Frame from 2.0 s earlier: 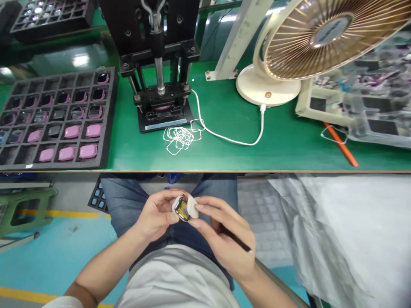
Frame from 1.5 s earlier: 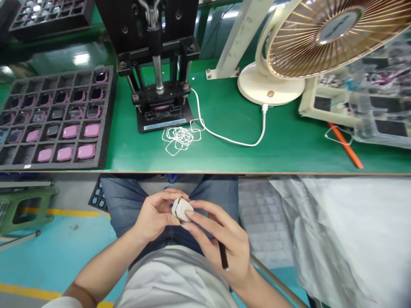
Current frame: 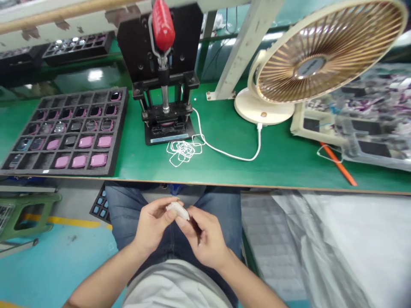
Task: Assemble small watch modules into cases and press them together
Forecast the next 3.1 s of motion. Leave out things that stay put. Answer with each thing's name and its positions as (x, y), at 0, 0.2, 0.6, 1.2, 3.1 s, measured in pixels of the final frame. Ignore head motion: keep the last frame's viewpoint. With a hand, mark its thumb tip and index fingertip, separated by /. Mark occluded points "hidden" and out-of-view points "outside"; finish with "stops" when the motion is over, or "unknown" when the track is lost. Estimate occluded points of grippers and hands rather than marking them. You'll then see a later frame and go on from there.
white watch case with module: (177, 211) (181, 209) (162, 194) (161, 138) hidden
white watch back cover: (179, 210) (181, 207) (162, 193) (161, 137) hidden
black tweezers: (198, 233) (210, 213) (199, 152) outside hidden
press lever with red handle: (162, 26) (162, 26) (162, 26) hidden outside
left hand: (176, 213)/(175, 200) (178, 222)/(178, 202) (158, 191)/(165, 185) (159, 140)/(164, 138) (170, 131)/(172, 124)
right hand: (180, 218)/(189, 231) (185, 206)/(189, 219) (187, 168)/(186, 187) outside outside

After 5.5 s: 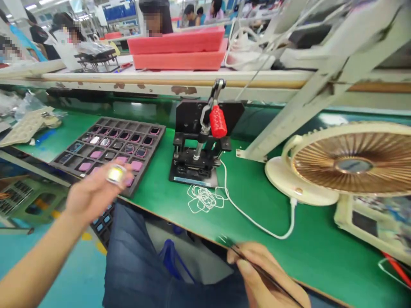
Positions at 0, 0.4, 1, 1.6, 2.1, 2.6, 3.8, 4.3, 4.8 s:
black tweezers: hidden (228, 280) (230, 296) (232, 239) outside outside outside (248, 272) (216, 250)
purple watch case with module: (116, 175) (189, 230) (190, 234) (184, 219) (179, 224) (188, 250) (202, 253) (190, 228) (181, 226)
small watch button part: hidden hidden hidden hidden hidden hidden outside (206, 244) (183, 240)
left hand: (106, 167)/(121, 163) (194, 230)/(195, 218) (201, 237)/(200, 221) (186, 209)/(192, 204) (178, 220)/(179, 205) (187, 243)/(186, 230) (198, 240)/(204, 231) (184, 224)/(188, 214) (176, 235)/(174, 217)

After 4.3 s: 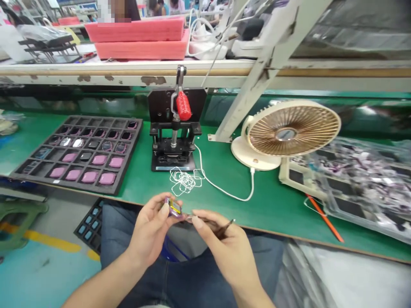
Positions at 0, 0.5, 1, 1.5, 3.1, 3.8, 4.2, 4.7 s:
black tweezers: (222, 229) (196, 219) (196, 225) (190, 235) outside (236, 272) (256, 285) (232, 285)
purple watch case with module: (173, 207) (165, 206) (166, 209) (169, 218) (208, 250) (196, 240) (198, 236) (194, 236)
purple watch back cover: hidden hidden hidden hidden outside (204, 231) (211, 237) (197, 235)
small watch button part: (189, 217) (169, 219) (169, 221) hidden hidden hidden hidden hidden
left hand: (168, 205)/(171, 195) (162, 215)/(158, 200) (162, 218)/(159, 203) (161, 223)/(162, 207) (210, 249)/(204, 230) (194, 244)/(195, 219) (194, 244)/(197, 220) (193, 247)/(195, 221)
right hand: (192, 219)/(189, 212) (173, 218)/(171, 226) (170, 219)/(169, 227) (168, 226)/(182, 226) outside (207, 246)/(206, 242) (213, 252)/(214, 242) (205, 252)/(200, 240)

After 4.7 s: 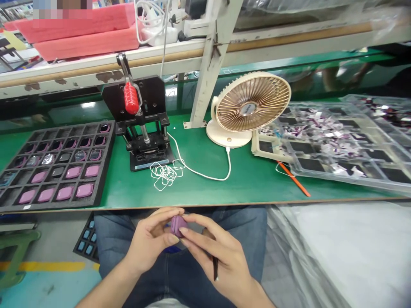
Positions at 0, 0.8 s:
black tweezers: (215, 265) (197, 248)
purple watch case with module: (177, 227) (171, 221)
purple watch back cover: (179, 225) (172, 220)
left hand: (177, 238)/(177, 212) (165, 217)/(166, 205)
right hand: (190, 239)/(181, 230) (176, 229)/(178, 217)

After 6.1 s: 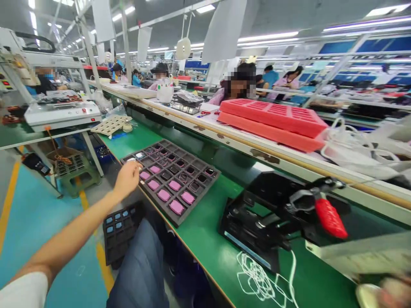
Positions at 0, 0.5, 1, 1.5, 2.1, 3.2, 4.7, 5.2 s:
purple watch case with module: hidden (135, 157) (180, 216) (213, 275) (213, 274) (218, 280) hidden outside
left hand: (142, 169)/(146, 170) (141, 154)/(140, 152) (183, 213)/(184, 205) (227, 280)/(225, 264) (225, 284)/(225, 265) (224, 274)/(222, 263) unknown

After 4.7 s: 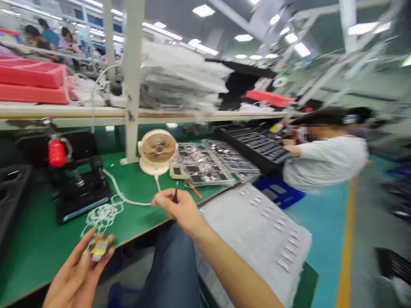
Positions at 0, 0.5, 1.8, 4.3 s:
black tweezers: (175, 195) (128, 238) hidden hidden
purple watch case with module: hidden (91, 239) (100, 259) (62, 288)
small watch button part: (153, 202) (99, 246) hidden hidden
right hand: (159, 189)/(158, 197) (104, 241)/(101, 245) (109, 268)/(115, 273) (103, 277)/(96, 269)

